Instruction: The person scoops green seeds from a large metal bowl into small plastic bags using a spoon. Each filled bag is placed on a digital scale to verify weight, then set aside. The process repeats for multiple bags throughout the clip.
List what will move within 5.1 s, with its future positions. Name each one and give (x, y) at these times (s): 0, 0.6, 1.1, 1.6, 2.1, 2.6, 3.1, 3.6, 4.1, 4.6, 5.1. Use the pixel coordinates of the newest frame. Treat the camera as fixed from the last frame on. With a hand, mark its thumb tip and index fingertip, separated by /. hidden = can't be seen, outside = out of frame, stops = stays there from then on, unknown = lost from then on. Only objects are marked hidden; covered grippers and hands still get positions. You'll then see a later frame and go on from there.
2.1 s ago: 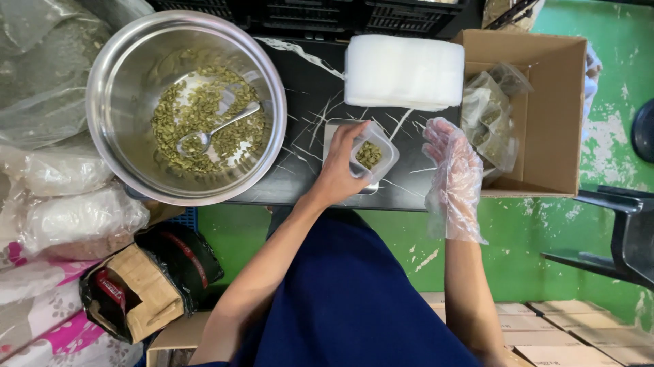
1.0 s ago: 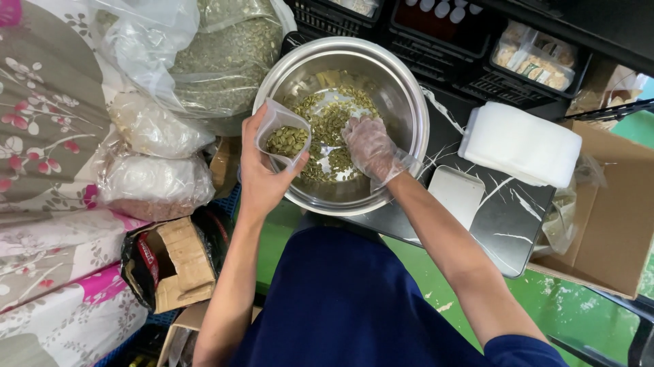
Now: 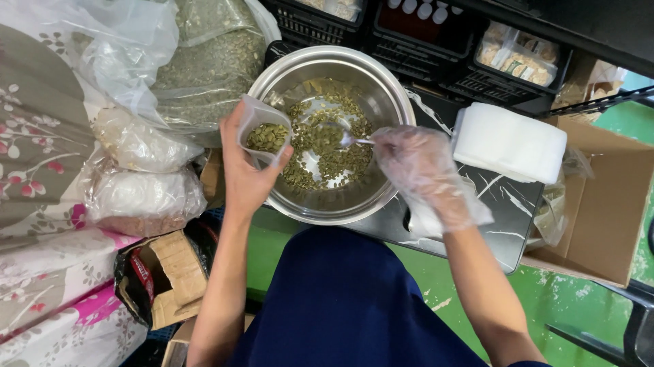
small clear plastic bag of green seeds: (265, 134) (325, 121) (303, 121) (445, 168) (493, 212) (493, 213) (493, 213) (489, 211) (477, 197) (298, 147) (309, 143)
metal spoon: (353, 140) (357, 116) (347, 166) (325, 164) (325, 164) (325, 164) (325, 164) (325, 164) (325, 164) (337, 164) (367, 134)
left hand: (291, 147)/(246, 101) (338, 148)/(304, 92) (325, 138)/(287, 91) (456, 194)/(452, 129) (490, 244)/(503, 183) (469, 218)/(457, 163) (482, 220)/(462, 168) (461, 241)/(478, 186) (486, 214)/(468, 180) (328, 163)/(291, 137) (320, 159)/(290, 121)
right hand: (382, 152)/(380, 148) (390, 127)/(401, 143) (375, 170)/(379, 185) (423, 205)/(425, 197) (507, 228)/(507, 211) (536, 226)/(549, 202) (526, 222)/(537, 200) (539, 229)/(546, 207) (515, 202)/(521, 185) (354, 185)/(350, 163) (422, 136)/(421, 139)

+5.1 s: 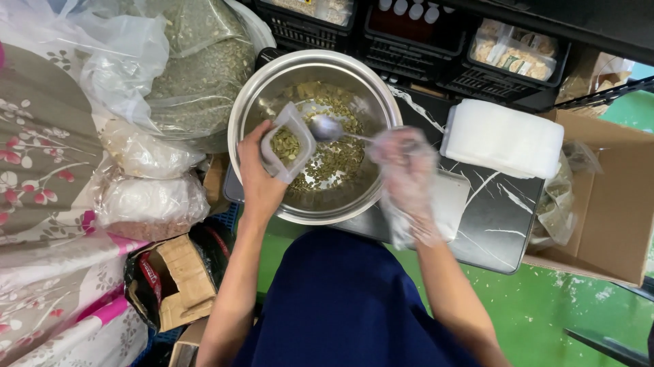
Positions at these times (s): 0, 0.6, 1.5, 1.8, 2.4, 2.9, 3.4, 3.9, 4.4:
small clear plastic bag of green seeds: (286, 144) (302, 142) (288, 135) (279, 136) (468, 215) (485, 213) (485, 213) (485, 213) (467, 210)
metal spoon: (344, 134) (358, 153) (387, 148) (373, 152) (344, 156) stops
left hand: (300, 160)/(268, 124) (281, 165)/(290, 116) (287, 165)/(274, 131) (301, 159)/(279, 129) (438, 222)/(468, 189) (458, 258)/(454, 174) (435, 210)/(435, 162) (455, 224)/(441, 171) (468, 243)/(457, 180)
right hand: (394, 133)/(395, 137) (407, 143)/(398, 159) (425, 156)/(414, 161) (385, 164)/(379, 158) (487, 217)/(495, 191) (517, 222)/(524, 195) (535, 221)/(542, 194) (537, 210)/(535, 190) (502, 221)/(514, 190)

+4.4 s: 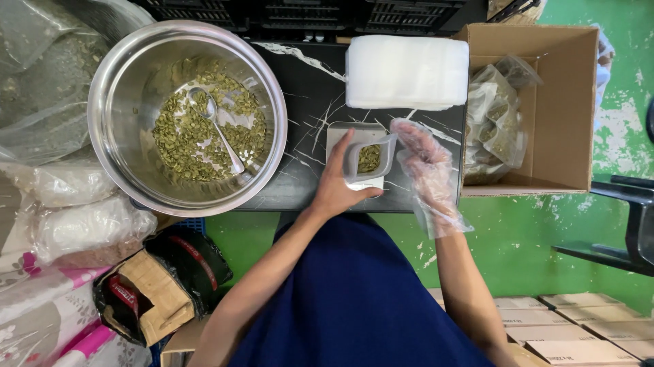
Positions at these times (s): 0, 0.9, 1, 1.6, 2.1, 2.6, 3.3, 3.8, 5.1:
small clear plastic bag of green seeds: (369, 158) (357, 175) (359, 171) (352, 170) (345, 169) (366, 169) (548, 122) (501, 118) hidden
empty clear plastic bag: hidden hidden hidden hidden hidden hidden hidden (415, 70) (373, 94)
left hand: (380, 192)/(352, 129) (365, 167)/(356, 144) (365, 166)/(352, 144) (347, 164)/(338, 157) (322, 152)/(322, 163) (324, 148)/(331, 159) (332, 117)/(342, 114) (367, 79)/(366, 67) (353, 134)/(344, 111)
right hand: (401, 161)/(401, 125) (392, 146)/(398, 154) (389, 147)/(400, 155) (364, 175)/(366, 143) (339, 173)/(357, 149) (391, 167)/(395, 168) (586, 124)/(578, 128) (543, 167)/(556, 163) (412, 92)/(407, 98)

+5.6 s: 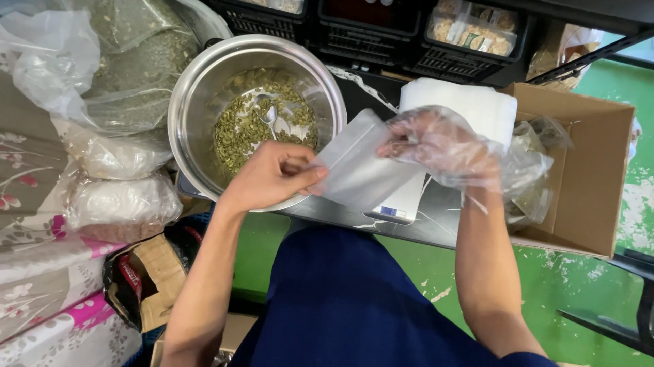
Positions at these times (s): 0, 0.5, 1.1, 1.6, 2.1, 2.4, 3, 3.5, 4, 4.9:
empty clear plastic bag: (366, 163) (310, 142) (331, 141) (333, 124) (313, 120) (322, 136) (317, 141) (323, 148) (304, 210) (152, 161)
left hand: (323, 179)/(329, 178) (333, 201)/(316, 202) (333, 178)/(326, 186) (306, 163)/(314, 154) (322, 176)/(318, 141) (279, 144)/(265, 135) (270, 132)/(261, 133) (277, 150)/(266, 153) (272, 172)/(299, 137) (120, 133)/(162, 103)
right hand: (380, 133)/(382, 135) (323, 176)/(325, 167) (339, 178)/(344, 170) (332, 153)/(338, 178) (327, 142)/(332, 176) (342, 143)/(349, 173) (320, 162)/(330, 180) (324, 184)/(332, 190) (332, 224)/(335, 220) (280, 165)/(291, 165)

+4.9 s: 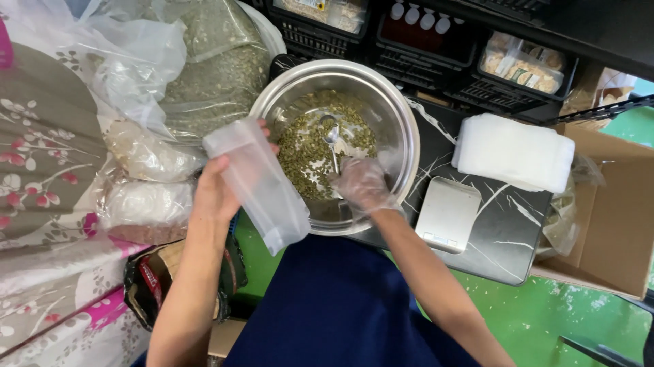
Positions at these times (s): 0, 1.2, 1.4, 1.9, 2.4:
metal spoon: (334, 153) (371, 141) (362, 170) (316, 147) (364, 135)
empty clear plastic bag: (257, 183) (234, 172) (236, 174) (239, 174) (291, 153)
left hand: (232, 154)/(260, 122) (179, 141)/(221, 124) (183, 143)/(223, 127) (194, 149)/(225, 130) (318, 179)/(273, 115)
right hand: (338, 184)/(348, 184) (355, 188)/(354, 181) (349, 188)/(351, 182) (325, 160)/(324, 160) (387, 154)/(381, 150)

